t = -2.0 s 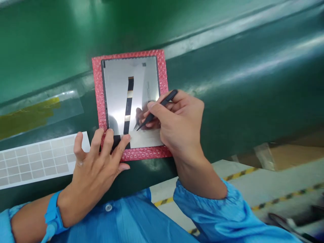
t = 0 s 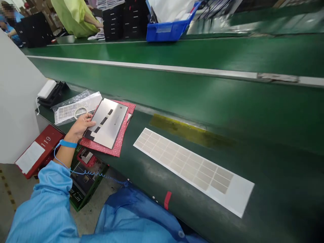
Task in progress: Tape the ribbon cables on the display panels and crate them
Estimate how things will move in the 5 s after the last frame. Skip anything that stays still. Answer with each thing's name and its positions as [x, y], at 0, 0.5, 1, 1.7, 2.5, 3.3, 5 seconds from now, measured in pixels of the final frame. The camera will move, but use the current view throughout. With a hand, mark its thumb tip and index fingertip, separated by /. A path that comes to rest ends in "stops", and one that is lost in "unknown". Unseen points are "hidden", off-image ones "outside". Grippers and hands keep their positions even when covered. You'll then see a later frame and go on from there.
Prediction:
black tweezers: hidden outside [281, 129] [282, 129] [282, 130] [293, 131] hidden
display panel on pink bubble wrap: [108, 123] [103, 118] stops
yellow tape piece: hidden hidden [240, 133] [240, 133] [240, 133] [249, 136] hidden
left hand: [99, 123]/[93, 118] [152, 123]/[154, 117] [217, 139]/[225, 136] [218, 138]/[230, 136] [216, 139]/[228, 138] [217, 139]/[230, 137] unknown

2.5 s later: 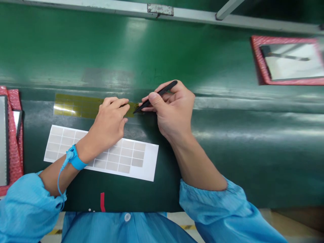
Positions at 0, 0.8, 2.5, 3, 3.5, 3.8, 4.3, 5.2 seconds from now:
black tweezers: [155, 97] [161, 95] outside outside outside [296, 118] [291, 158] [269, 163]
display panel on pink bubble wrap: [291, 61] [291, 61] hidden hidden [219, 127] [214, 134] [218, 130] [228, 136]
yellow tape piece: [133, 111] [139, 110] [290, 91] [291, 92] outside [260, 117] [239, 164] [228, 173]
right hand: [147, 91]/[156, 93] [154, 87]/[158, 92] outside outside outside [319, 100]/[301, 114] [321, 158]/[280, 152] [264, 159]/[264, 158]

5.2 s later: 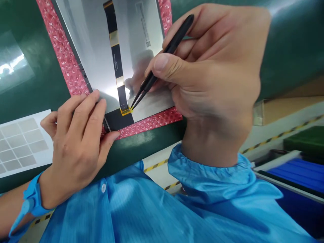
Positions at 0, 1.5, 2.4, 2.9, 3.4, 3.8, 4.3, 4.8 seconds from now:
black tweezers: [162, 62] [175, 55] [66, 129] [35, 135] [27, 137] [30, 126] [152, 42] [142, 65]
display panel on pink bubble wrap: [119, 47] [120, 46] [101, 69] [101, 69] [101, 69] [101, 69] [103, 52] [113, 50]
yellow tape piece: [126, 111] [123, 110] hidden hidden hidden hidden [115, 117] hidden
grey tape piece: hidden hidden [19, 168] [19, 168] [19, 173] [15, 173] [121, 103] [122, 114]
left hand: [112, 132]/[117, 103] [102, 135]/[131, 110] [41, 169]/[23, 149] [54, 162]/[42, 141] [57, 161]/[43, 141] [49, 160]/[36, 141] [106, 140]/[105, 126] [114, 133]/[112, 119]
right hand: [138, 60]/[165, 55] [151, 53]/[180, 46] [40, 124]/[79, 111] [14, 139]/[43, 122] [1, 144]/[34, 123] outside/[41, 102] [126, 21]/[158, 25] [125, 65]/[136, 54]

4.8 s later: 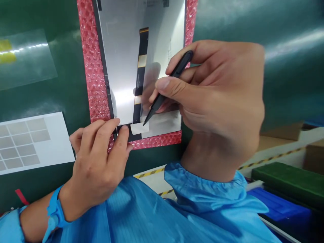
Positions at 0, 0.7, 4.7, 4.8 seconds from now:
display panel on pink bubble wrap: [142, 68] [144, 69] outside outside
left hand: [123, 143]/[126, 130] [125, 144]/[126, 130] outside outside

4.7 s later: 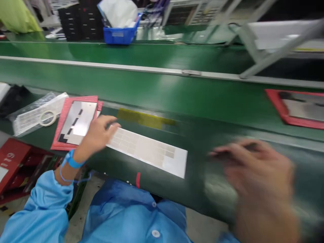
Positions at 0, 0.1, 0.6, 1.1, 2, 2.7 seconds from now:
black tweezers: [234, 149] [193, 146] [208, 119] [204, 110] [201, 109] [199, 110]
left hand: [116, 128]/[114, 121] [154, 152]/[150, 145] [185, 132]/[177, 131] [174, 125]/[176, 118] stops
right hand: [211, 143]/[224, 145] [193, 139]/[204, 141] [208, 113]/[207, 117] [198, 105]/[201, 110] [192, 105]/[197, 110] [188, 106]/[195, 110]

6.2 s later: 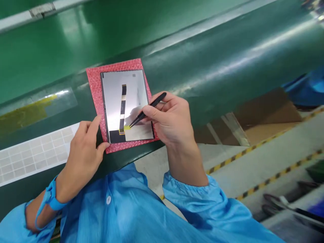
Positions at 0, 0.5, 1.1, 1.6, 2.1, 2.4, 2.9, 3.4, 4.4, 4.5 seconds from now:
black tweezers: [148, 110] [142, 113] [145, 113] [148, 112] [150, 111] [156, 110] [159, 111] [158, 114] [88, 128] [86, 130]
display panel on pink bubble wrap: [126, 105] [126, 104] [126, 110] [127, 110] [128, 109] [128, 109] [130, 108] [126, 108] [104, 121] [104, 121]
left hand: [102, 140]/[104, 119] [115, 143]/[115, 123] [116, 145]/[118, 124] [116, 145]/[125, 130] [113, 147]/[127, 132] [119, 149]/[132, 131] [119, 150]/[129, 133] [117, 152]/[130, 133] [80, 158]/[75, 142] [81, 158]/[74, 142]
right hand: [140, 107]/[151, 105] [131, 112]/[144, 112] [133, 114]/[143, 112] [135, 114]/[143, 110] [139, 113]/[148, 109] [144, 110]/[153, 109] [148, 110]/[158, 110] [149, 112]/[159, 112] [77, 130]/[90, 123] [76, 132]/[89, 125]

